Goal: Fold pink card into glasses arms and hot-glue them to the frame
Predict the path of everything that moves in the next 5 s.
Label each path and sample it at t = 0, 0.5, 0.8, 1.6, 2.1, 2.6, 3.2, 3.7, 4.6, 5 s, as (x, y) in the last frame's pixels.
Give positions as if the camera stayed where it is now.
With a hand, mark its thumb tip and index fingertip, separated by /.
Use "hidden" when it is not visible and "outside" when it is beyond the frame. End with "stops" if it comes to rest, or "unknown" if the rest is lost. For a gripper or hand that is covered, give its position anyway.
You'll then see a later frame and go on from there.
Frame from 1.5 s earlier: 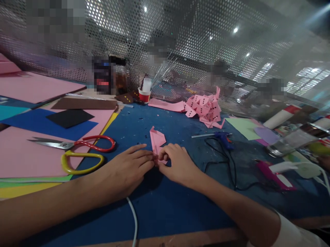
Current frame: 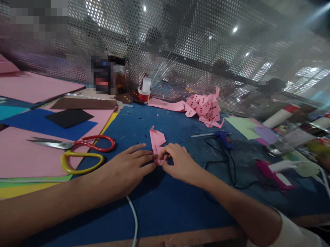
pink card glasses: (157, 145) (157, 145) (157, 145) (157, 146) (157, 145) (157, 145) (158, 143) (158, 140) (157, 137) (157, 138)
left hand: (145, 171)/(157, 167) (145, 171)/(158, 168) (145, 171)/(157, 167) (144, 168)/(153, 168) (144, 167)/(153, 167) (144, 166)/(154, 166) (144, 159)/(156, 160) (144, 153)/(151, 152) (140, 134)/(141, 119) (144, 136)/(144, 125)
right hand: (165, 163)/(161, 160) (168, 161)/(161, 160) (160, 160)/(160, 160) (161, 163)/(161, 160) (160, 162)/(161, 160) (168, 163)/(161, 160) (162, 158)/(161, 154) (160, 158)/(160, 158) (180, 132)/(179, 136) (178, 133)/(178, 131)

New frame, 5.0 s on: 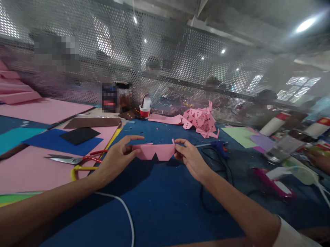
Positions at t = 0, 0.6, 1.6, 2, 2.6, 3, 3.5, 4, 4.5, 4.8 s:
pink card glasses: (156, 150) (155, 150) (149, 157) (145, 159) (143, 152) (145, 151) stops
left hand: (145, 148)/(144, 139) (145, 147)/(144, 140) (160, 154)/(161, 152) (161, 156)/(159, 160) (159, 165)/(158, 168) (157, 165)/(158, 167) (158, 165)/(157, 170) (158, 162)/(159, 163) stops
right hand: (174, 145)/(175, 143) (172, 146)/(171, 145) (162, 165)/(162, 166) (161, 166)/(163, 165) (160, 162)/(161, 164) (160, 160)/(161, 164) (159, 160)/(160, 166) (168, 152)/(166, 155) (162, 162)/(160, 160) (162, 162)/(160, 160)

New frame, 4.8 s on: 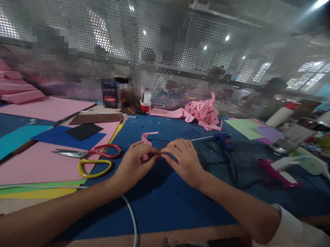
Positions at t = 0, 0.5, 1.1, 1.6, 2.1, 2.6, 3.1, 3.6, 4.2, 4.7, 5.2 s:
right hand: (163, 155)/(162, 152) (163, 154)/(162, 152) (162, 156)/(163, 155) (163, 156)/(163, 155) (163, 156)/(163, 158) stops

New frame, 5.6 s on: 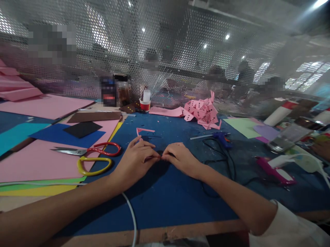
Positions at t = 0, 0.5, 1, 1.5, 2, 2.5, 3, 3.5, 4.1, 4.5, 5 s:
pink card glasses: (139, 134) (141, 138) (145, 147) (154, 151) (155, 151) (157, 153) (151, 154) (147, 153) (149, 152) (149, 153) (152, 155)
left hand: (158, 156)/(159, 159) (157, 155)/(155, 159) (146, 142)/(149, 145) (149, 148)/(156, 149) (152, 148)/(158, 149) (153, 150)/(159, 151) (147, 136)/(150, 136) (140, 133)/(141, 135) (144, 138)/(144, 137) (143, 136)/(143, 137) (145, 138)/(146, 140)
right hand: (161, 157)/(164, 160) (162, 155)/(164, 159) (167, 148)/(163, 150) (174, 139)/(171, 133) (169, 139)/(165, 147) (168, 141)/(167, 147) (168, 141)/(168, 148) (169, 141)/(167, 148) (170, 139)/(170, 146) stops

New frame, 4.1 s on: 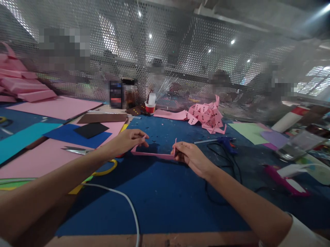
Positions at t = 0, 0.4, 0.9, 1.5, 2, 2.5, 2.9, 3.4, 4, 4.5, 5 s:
pink card glasses: (153, 155) (153, 156) (156, 158) (155, 163) (155, 166) stops
left hand: (149, 141)/(149, 139) (148, 138)/(148, 140) (150, 141)/(151, 143) (153, 147)/(154, 148) (155, 150)/(155, 153) (153, 150)/(149, 155) (154, 150)/(148, 155) (153, 148)/(149, 155) (154, 152)/(151, 153) (154, 145)/(151, 149) (153, 147)/(152, 149)
right hand: (175, 143)/(174, 150) (175, 143)/(173, 149) (176, 143)/(175, 149) (159, 147)/(154, 145) (152, 149)/(151, 149) (154, 148)/(153, 148) (154, 149)/(153, 148) (154, 147)/(153, 147) (155, 148)/(153, 148) (155, 147)/(154, 146) (155, 146)/(155, 148)

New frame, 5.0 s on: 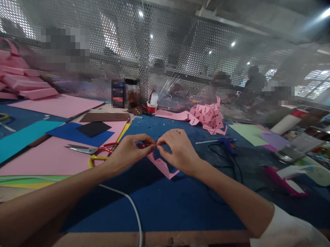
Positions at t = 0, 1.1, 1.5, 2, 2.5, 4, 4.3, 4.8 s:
pink card glasses: (160, 165) (142, 182) (141, 185) (142, 187) (143, 187) (147, 188) (147, 188) (143, 188)

